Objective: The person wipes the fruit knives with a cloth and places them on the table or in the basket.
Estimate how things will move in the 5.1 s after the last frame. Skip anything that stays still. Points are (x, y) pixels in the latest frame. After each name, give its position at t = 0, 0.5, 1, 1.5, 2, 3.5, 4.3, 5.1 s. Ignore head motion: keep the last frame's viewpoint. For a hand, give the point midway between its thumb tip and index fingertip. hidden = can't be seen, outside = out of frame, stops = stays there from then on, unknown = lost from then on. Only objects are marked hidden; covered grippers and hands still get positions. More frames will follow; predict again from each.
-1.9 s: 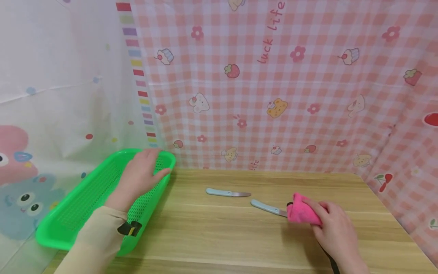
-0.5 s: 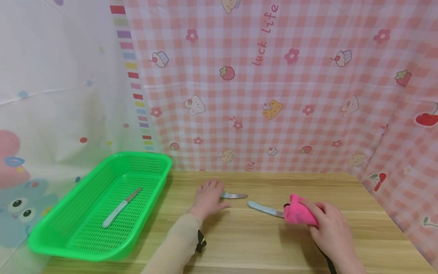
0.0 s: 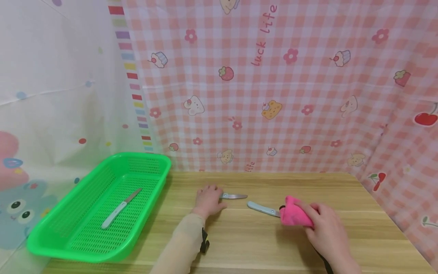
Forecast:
fruit knife with light blue handle: (226, 196) (226, 201) (227, 205) (226, 201) (226, 195) (228, 209) (227, 209) (224, 207)
pink cloth: (295, 214) (287, 215) (279, 213) (275, 211) (271, 209) (249, 210) (250, 207) (260, 198)
left hand: (224, 195) (222, 201) (221, 203) (221, 201) (225, 194) (227, 205) (225, 207) (222, 206)
right hand: (296, 210) (289, 210) (282, 207) (277, 206) (272, 202) (250, 203) (251, 199) (260, 193)

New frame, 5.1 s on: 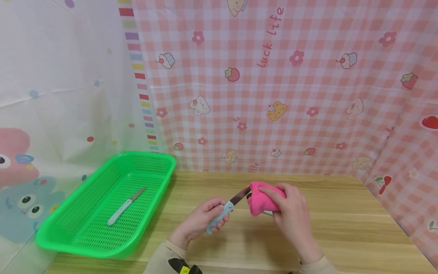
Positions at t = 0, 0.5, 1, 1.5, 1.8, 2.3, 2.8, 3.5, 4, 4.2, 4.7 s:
pink cloth: (265, 199) (266, 201) (255, 209) (247, 213) (247, 213) (248, 212) (252, 208) (260, 204) (265, 200) (265, 201) (251, 210)
right hand: (265, 194) (266, 196) (256, 202) (247, 205) (248, 206) (249, 204) (253, 201) (260, 198) (265, 197) (265, 197) (252, 204)

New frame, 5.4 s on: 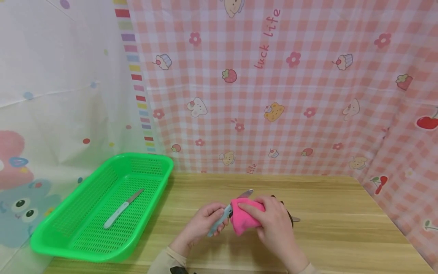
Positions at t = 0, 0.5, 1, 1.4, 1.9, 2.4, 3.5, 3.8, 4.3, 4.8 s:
fruit knife with light blue handle: (228, 210) (229, 211) (229, 210) (225, 207) (224, 205) (221, 201) (228, 200) stops
pink cloth: (246, 215) (254, 208) (266, 201) (269, 200) (270, 199) (269, 199) (251, 210) (249, 213) (251, 213) (262, 206)
left hand: (227, 208) (227, 209) (227, 208) (224, 204) (223, 204) (221, 200) (222, 197) (225, 199) stops
right hand: (246, 208) (254, 203) (265, 198) (269, 197) (271, 196) (269, 196) (252, 203) (251, 206) (253, 205) (265, 200)

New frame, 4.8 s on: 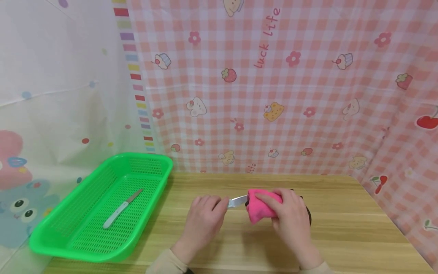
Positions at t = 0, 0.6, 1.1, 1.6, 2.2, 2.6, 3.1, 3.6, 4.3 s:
pink cloth: (262, 205) (275, 198) (259, 206) (251, 211) (252, 212) (258, 208) (267, 203) (270, 200) (257, 207)
right hand: (264, 200) (274, 194) (260, 200) (253, 205) (255, 205) (261, 201) (267, 198) (269, 197) (258, 201)

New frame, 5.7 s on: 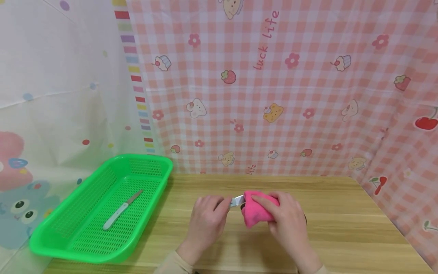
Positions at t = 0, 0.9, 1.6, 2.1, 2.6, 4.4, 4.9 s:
fruit knife with light blue handle: (231, 202) (213, 197) (181, 179) (147, 170) (122, 172) (111, 200) (108, 205)
pink cloth: (258, 209) (272, 200) (279, 203) (283, 205) (287, 207) stops
left hand: (229, 199) (210, 194) (181, 179) (156, 168) (134, 168) (114, 199) unknown
right hand: (260, 202) (272, 197) (279, 200) (283, 201) (287, 203) (285, 205) (285, 206)

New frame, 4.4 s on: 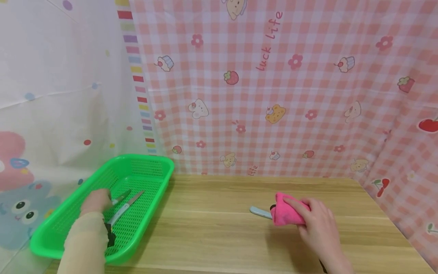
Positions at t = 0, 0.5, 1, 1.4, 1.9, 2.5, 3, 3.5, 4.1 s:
fruit knife with light blue handle: (114, 202) (112, 206) (109, 212) stops
pink cloth: (289, 211) (288, 211) (289, 211) (290, 210) (295, 208) (298, 208) (299, 208) stops
right hand: (288, 207) (287, 207) (288, 206) (289, 206) (294, 205) (296, 204) (298, 203) stops

